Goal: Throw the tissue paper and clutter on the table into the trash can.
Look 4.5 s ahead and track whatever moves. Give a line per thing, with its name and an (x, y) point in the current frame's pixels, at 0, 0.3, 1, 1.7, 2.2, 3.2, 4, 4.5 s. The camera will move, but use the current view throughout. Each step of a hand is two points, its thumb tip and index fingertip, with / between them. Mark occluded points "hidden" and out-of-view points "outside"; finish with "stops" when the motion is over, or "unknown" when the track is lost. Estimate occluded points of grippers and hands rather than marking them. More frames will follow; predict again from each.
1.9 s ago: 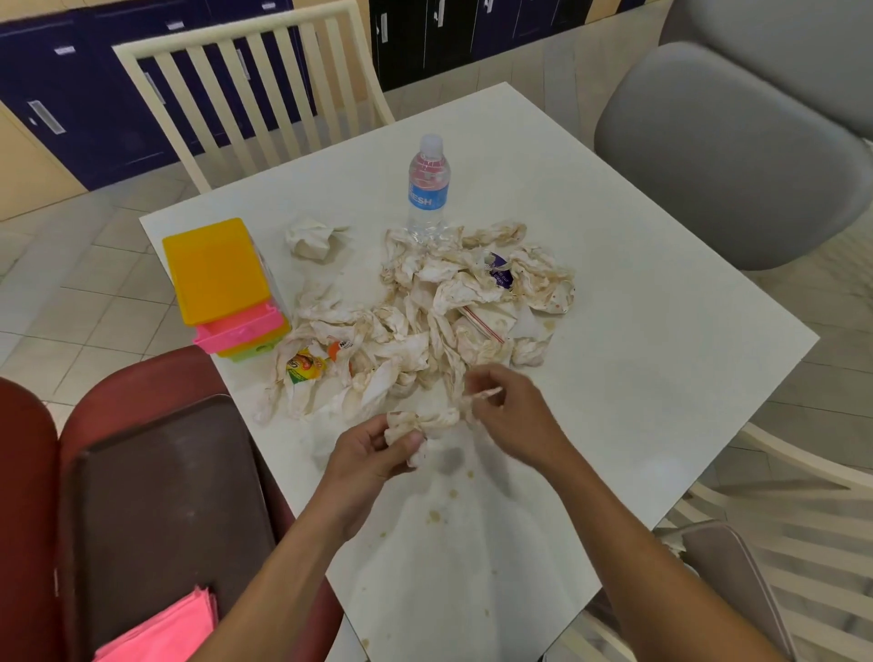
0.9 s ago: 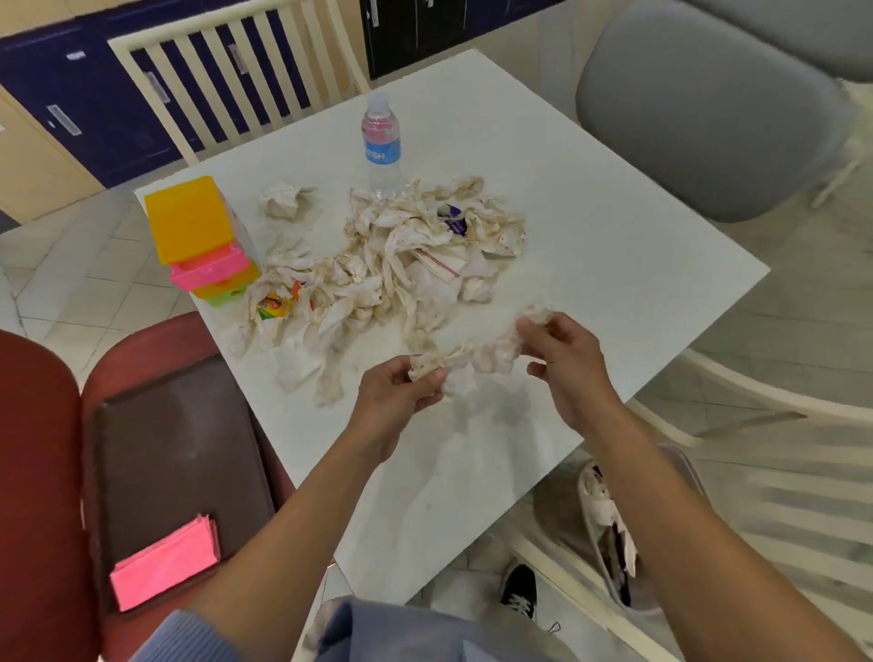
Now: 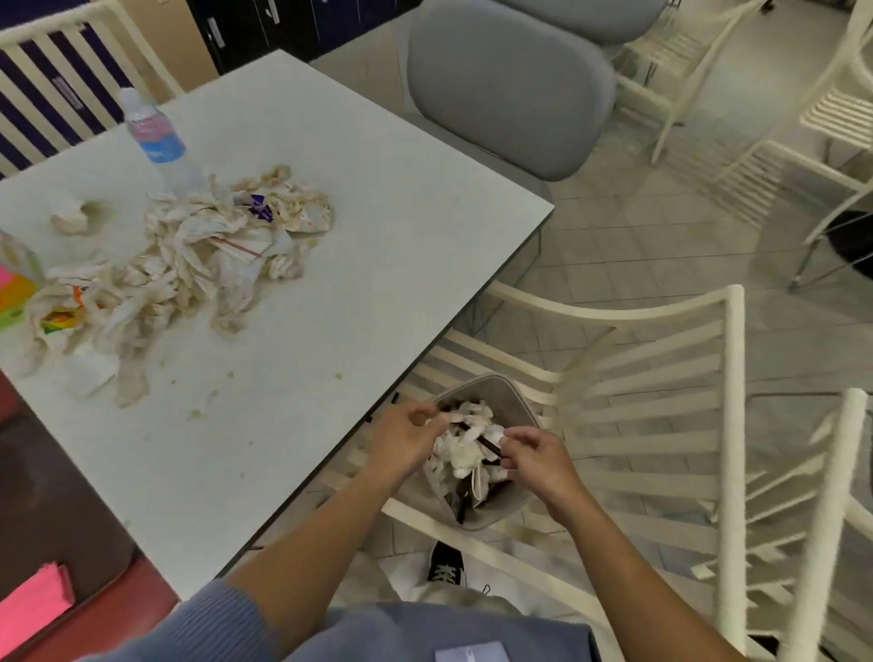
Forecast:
small crumpled tissue: hidden hidden (205, 301) (130, 344) (28, 345) (264, 332) (469, 417) hidden
twisted stained tissue: (131, 375) (131, 375) (131, 375) (131, 375) (132, 342) (398, 333) (502, 430) hidden
left hand: (446, 414)/(437, 410) (360, 390)/(362, 390) (119, 350)/(120, 343) (131, 347)/(148, 333) (32, 343)/(31, 332) (259, 323)/(265, 317) (463, 407)/(455, 387) (260, 367)/(260, 356)
right hand: (500, 436)/(496, 432) (425, 387)/(416, 378) (217, 329)/(218, 317) (124, 353)/(122, 344) (109, 341)/(109, 322) (429, 331)/(421, 321) (510, 412)/(511, 398) (317, 337)/(315, 329)

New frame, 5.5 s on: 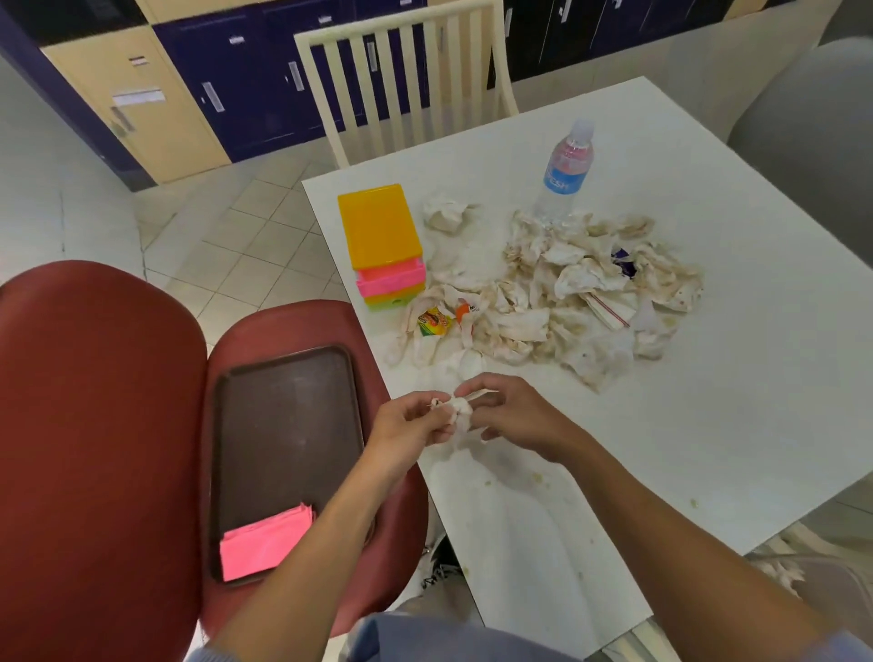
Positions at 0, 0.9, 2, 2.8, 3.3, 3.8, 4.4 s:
crumpled white tissue: (457, 414) (543, 439) outside hidden hidden hidden hidden
flat white tissue: hidden (599, 403) outside hidden hidden hidden hidden
left hand: (451, 411)/(451, 403) (535, 432)/(538, 426) outside (525, 410)/(528, 396) (416, 352)/(411, 327) (419, 344)/(425, 351) (403, 323)/(396, 345)
right hand: (466, 417)/(455, 397) (601, 424)/(617, 400) outside (615, 411)/(611, 404) (472, 364)/(467, 358) (430, 355)/(425, 341) (427, 340)/(431, 324)

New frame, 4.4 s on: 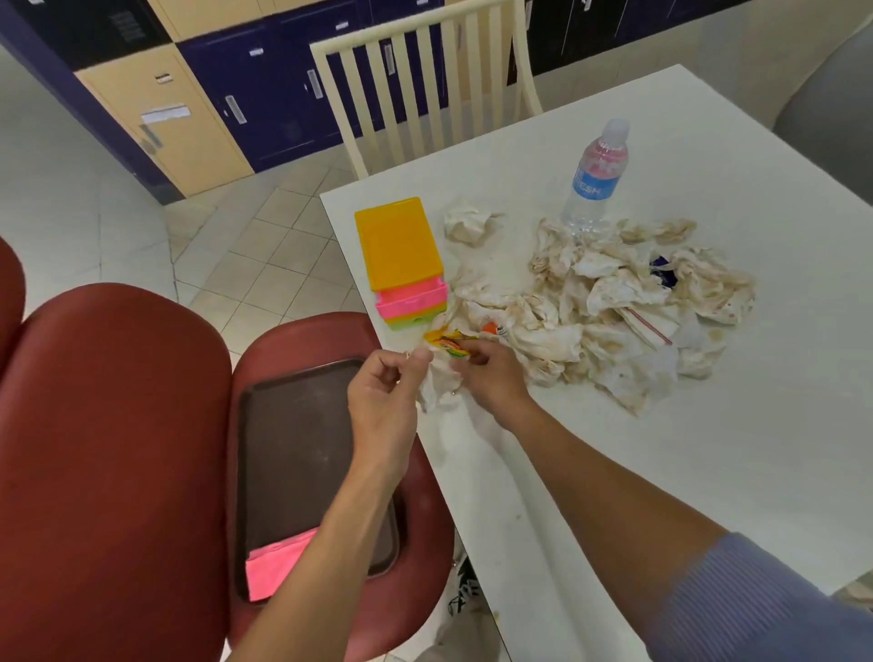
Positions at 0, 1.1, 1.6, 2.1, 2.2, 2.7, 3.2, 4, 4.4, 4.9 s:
long stained tissue: (436, 379) (792, 541) outside outside hidden hidden hidden hidden hidden hidden
yellow-green snack wrapper: (447, 343) outside outside hidden hidden hidden hidden hidden hidden hidden
orange and silver wrapper: (490, 329) (490, 329) (490, 329) (490, 329) (490, 329) (490, 329) (490, 329) (515, 379) (653, 432) outside
small stained tissue scrap: hidden (605, 427) (605, 427) (605, 427) (605, 427) (605, 427) (576, 429) (466, 415) (572, 455) outside
left hand: (424, 351)/(417, 374) (775, 542)/(768, 503) outside outside outside (734, 518)/(742, 511) (550, 433)/(549, 410) (484, 416)/(479, 408) (594, 463)/(581, 456) outside
right hand: (450, 362)/(454, 343) outside outside outside outside (803, 501)/(794, 485) (587, 429)/(581, 414) (528, 394)/(511, 383) (676, 444)/(688, 448) outside

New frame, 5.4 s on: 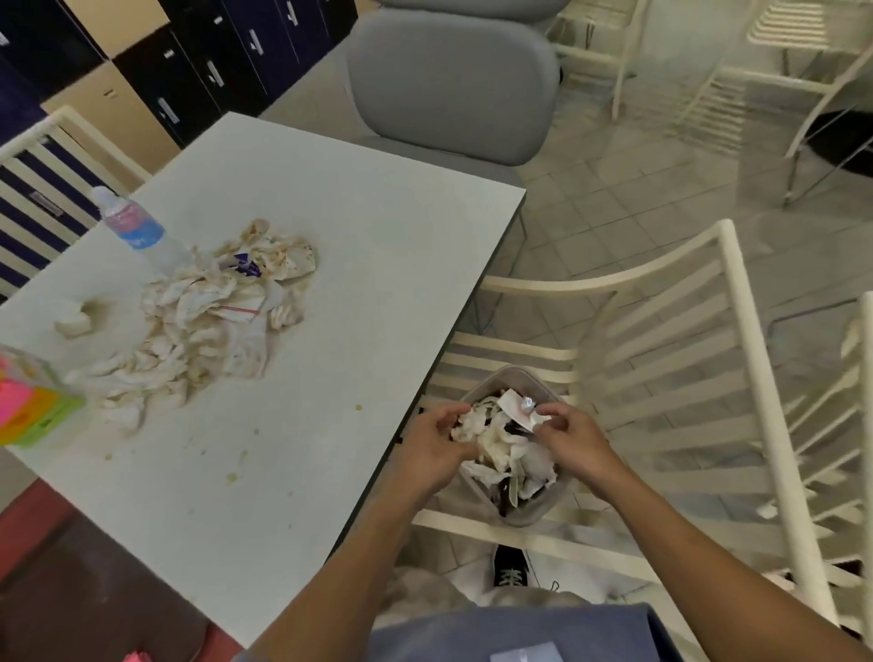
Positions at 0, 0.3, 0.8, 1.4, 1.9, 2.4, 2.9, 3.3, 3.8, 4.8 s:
crumpled white tissue: (153, 375) (153, 375) (153, 375) (151, 387) (102, 428) (72, 474) (72, 486) (170, 457) (411, 425) (474, 416)
small crumpled tissue: (124, 411) (124, 411) (124, 411) (124, 411) (124, 411) (115, 441) (138, 411) (300, 375) (518, 417) hidden
left hand: (484, 451)/(477, 411) (402, 421)/(404, 409) (205, 433)/(203, 421) (112, 444)/(112, 433) (113, 443)/(110, 416) (94, 476)/(84, 468) (91, 485)/(80, 477) (186, 456)/(186, 442) (408, 422)/(409, 408) (280, 411)/(279, 403)
right hand: (537, 428)/(533, 413) (467, 411)/(459, 402) (257, 388)/(252, 382) (168, 371)/(174, 365) (127, 432)/(112, 439) (101, 431)/(95, 415) (120, 416)/(119, 410) (286, 379)/(299, 375) (516, 421)/(523, 411) (333, 380)/(330, 377)

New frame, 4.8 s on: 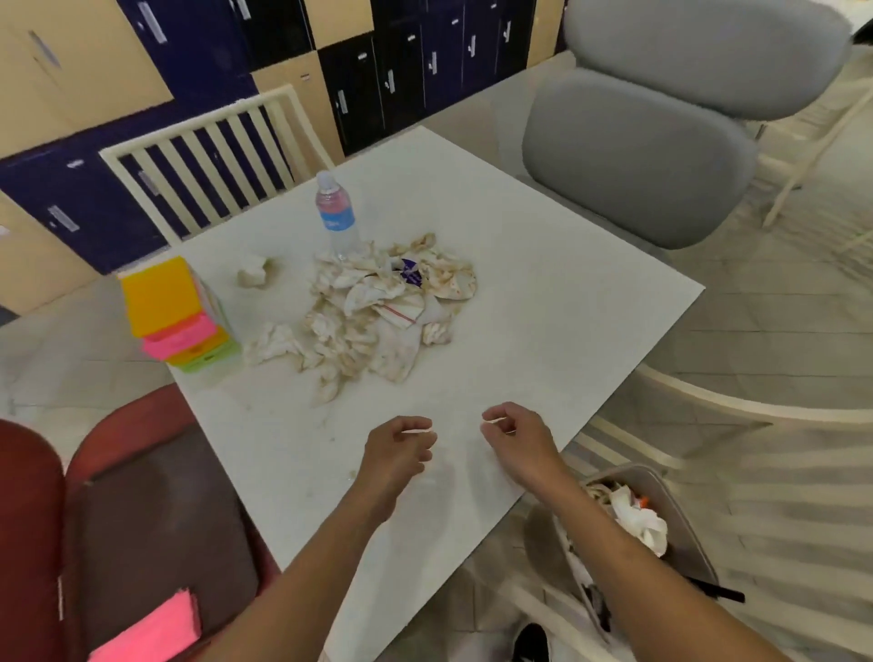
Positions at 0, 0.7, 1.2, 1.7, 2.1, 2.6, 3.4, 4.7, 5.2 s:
flat white napkin: (396, 352) (374, 363) (335, 403) (356, 402) (434, 399) (590, 489) (615, 524) stops
small tissue wad: (435, 333) (435, 333) (435, 333) (433, 369) (525, 368) (658, 524) hidden hidden hidden
small white tissue wad: hidden hidden hidden hidden hidden hidden hidden (295, 375) (285, 395)
left hand: (432, 435)/(432, 426) (321, 371)/(326, 360) (330, 381)/(339, 378) (343, 369)/(353, 368) (433, 376)/(438, 376) (599, 469)/(597, 454) (500, 426)/(506, 417) (287, 376)/(295, 373) (279, 391)/(285, 384)
right hand: (487, 422)/(483, 416) (372, 353)/(368, 352) (346, 363)/(342, 366) (429, 367)/(420, 358) (520, 365)/(526, 355) (670, 530)/(670, 515) (545, 412)/(540, 405) (303, 382)/(297, 373) (358, 390)/(358, 390)

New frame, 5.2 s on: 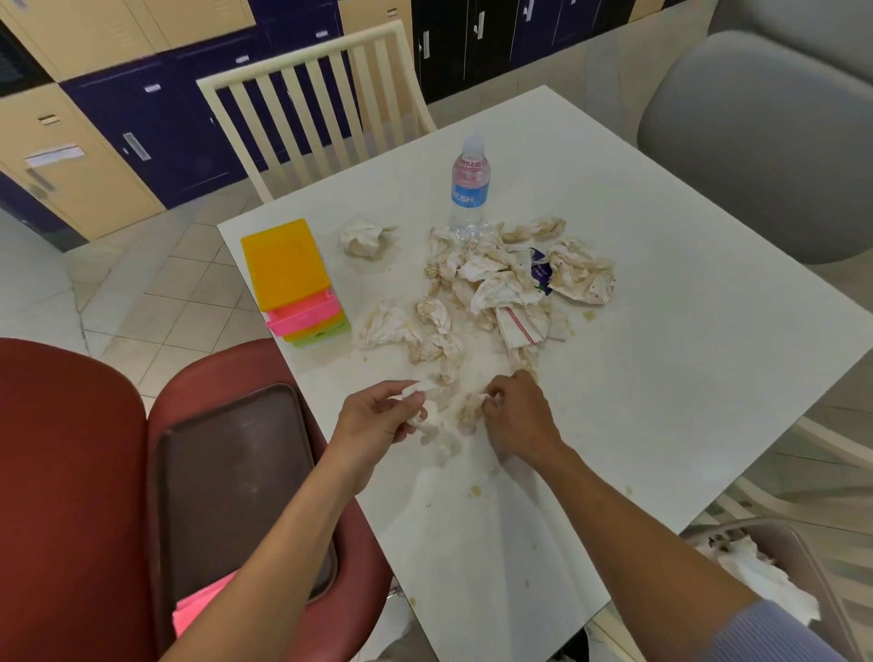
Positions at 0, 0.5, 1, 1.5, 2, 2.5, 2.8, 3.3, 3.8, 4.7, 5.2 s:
small white tissue wad: (426, 400) (594, 486) (812, 596) hidden hidden hidden hidden hidden hidden hidden hidden
stained tissue scrap: (475, 408) (709, 508) (851, 646) hidden hidden hidden hidden hidden hidden hidden hidden
crumpled white tissue: (443, 352) (443, 352) (443, 352) (443, 352) (443, 352) (446, 376) (417, 384) (397, 381) (424, 387) (769, 599) (797, 631)
small stained tissue wad: (434, 314) (434, 314) (434, 314) (434, 314) (434, 314) (434, 314) (434, 314) (429, 313) (487, 335) outside outside
left hand: (422, 396)/(424, 387) (594, 485)/(607, 469) (813, 623)/(819, 590) (754, 552)/(759, 539) (531, 424)/(539, 412) (413, 382)/(404, 360) (425, 391)/(425, 365) (395, 382)/(396, 376) (423, 387)/(422, 378) (788, 617)/(785, 590) (799, 652)/(793, 603)
right hand: (488, 397)/(485, 396) (730, 523)/(712, 506) outside/(850, 617) (811, 590)/(795, 561) (570, 423)/(565, 402) (448, 381)/(448, 371) (411, 395)/(409, 398) (426, 327)/(423, 295) (481, 345)/(474, 323) outside outside

